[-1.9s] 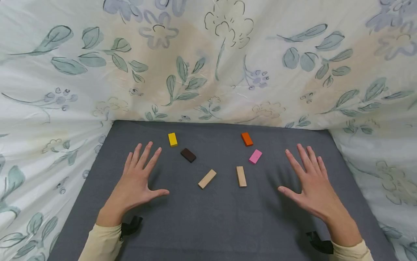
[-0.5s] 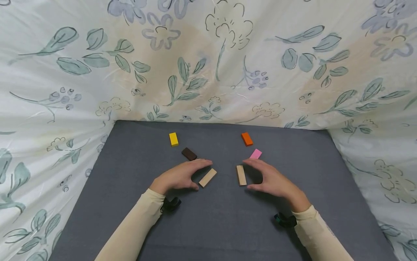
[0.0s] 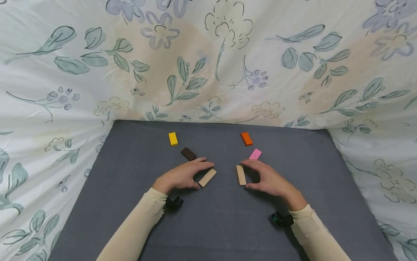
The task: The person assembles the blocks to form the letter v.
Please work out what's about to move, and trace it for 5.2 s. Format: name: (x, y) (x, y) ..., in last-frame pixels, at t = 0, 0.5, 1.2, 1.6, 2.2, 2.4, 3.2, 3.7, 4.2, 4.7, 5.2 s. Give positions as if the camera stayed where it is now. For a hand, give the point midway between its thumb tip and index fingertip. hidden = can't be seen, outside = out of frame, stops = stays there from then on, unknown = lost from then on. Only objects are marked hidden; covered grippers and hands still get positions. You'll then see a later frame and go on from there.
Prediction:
plain wooden block: (207, 178) (207, 178) (206, 178) (206, 176) (206, 176) (207, 176) (211, 177) (214, 179) stops
plain wooden block: (241, 175) (241, 176) (241, 175) (241, 176) (241, 176) (240, 176) (237, 176) (233, 179) (230, 178) (230, 181) (228, 181)
left hand: (208, 178) (208, 178) (208, 177) (208, 176) (209, 177) (209, 177) (214, 179) (217, 180) stops
right hand: (245, 175) (244, 176) (243, 176) (243, 177) (243, 176) (243, 176) (239, 178) (236, 180) (233, 180) (232, 183) (230, 184)

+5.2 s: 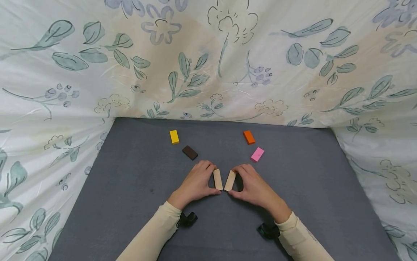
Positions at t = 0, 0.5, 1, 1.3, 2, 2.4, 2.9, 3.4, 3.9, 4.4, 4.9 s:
left hand: (220, 181) (220, 182) (220, 182) (223, 181) (233, 206) stops
right hand: (232, 183) (231, 183) (231, 183) (232, 181) (241, 177) (243, 175) (253, 165) (263, 157) stops

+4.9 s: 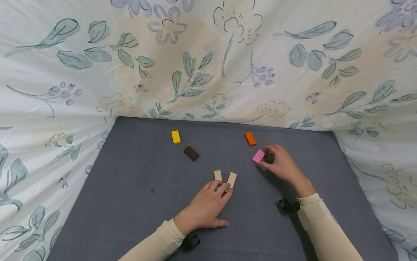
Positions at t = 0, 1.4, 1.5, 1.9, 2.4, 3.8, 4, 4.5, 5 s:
pink block: (259, 156) (259, 157) (259, 157) (257, 157) (254, 157) (246, 159) (245, 160) (243, 160) (240, 161)
right hand: (264, 156) (262, 158) (262, 158) (261, 158) (257, 158) (249, 160) (248, 161) (246, 161) (243, 162)

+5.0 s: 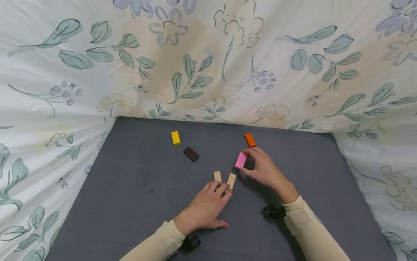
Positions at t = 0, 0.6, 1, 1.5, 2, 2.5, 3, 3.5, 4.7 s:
right hand: (243, 162) (241, 164) (240, 165) (238, 168) (238, 169) (239, 167) (241, 166) (242, 163) (257, 148)

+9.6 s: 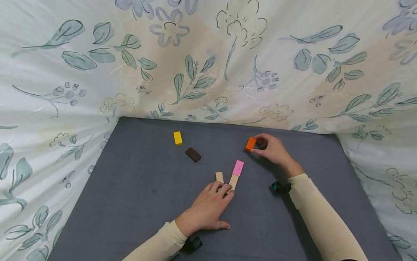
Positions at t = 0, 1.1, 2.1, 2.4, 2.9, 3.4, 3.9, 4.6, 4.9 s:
orange block: (250, 144) (247, 149) (244, 153) stops
right hand: (255, 145) (251, 150) (248, 154) (247, 155) (247, 156) (246, 156) (247, 155) stops

